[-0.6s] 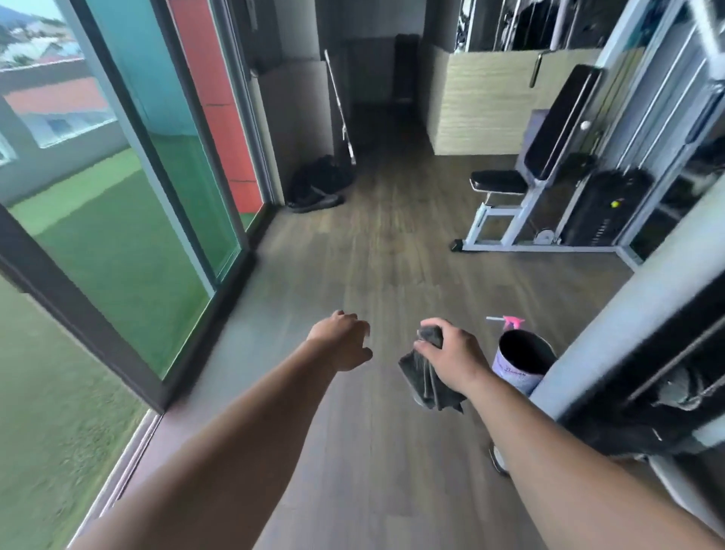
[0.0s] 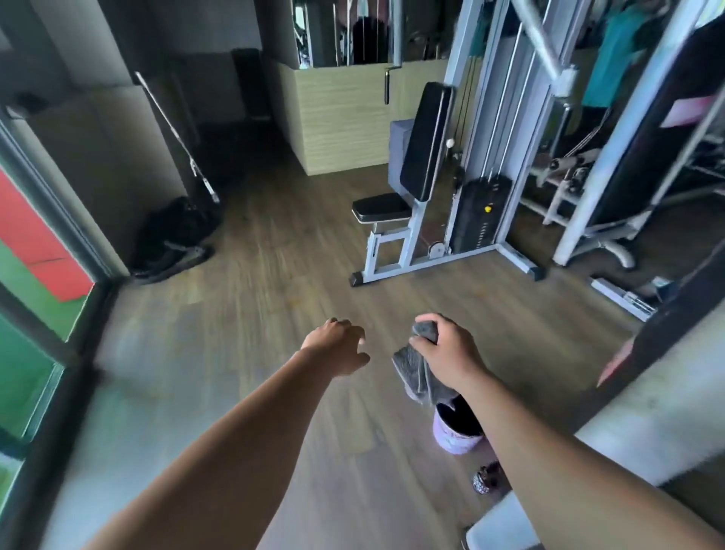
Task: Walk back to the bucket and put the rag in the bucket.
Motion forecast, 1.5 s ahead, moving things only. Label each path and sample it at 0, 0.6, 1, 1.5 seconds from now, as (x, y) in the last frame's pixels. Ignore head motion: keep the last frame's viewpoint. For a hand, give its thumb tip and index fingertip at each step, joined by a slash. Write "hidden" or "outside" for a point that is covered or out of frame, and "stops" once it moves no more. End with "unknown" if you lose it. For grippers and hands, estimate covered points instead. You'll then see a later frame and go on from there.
gray cleaning rag: (419, 367) (495, 296) (519, 316) (498, 399)
left hand: (370, 354)/(366, 338) (497, 288)/(499, 283) (529, 310)/(524, 311) (492, 391)/(496, 393)
right hand: (412, 341)/(415, 325) (502, 264)/(505, 273) (526, 301)/(528, 310) (519, 404)/(518, 409)

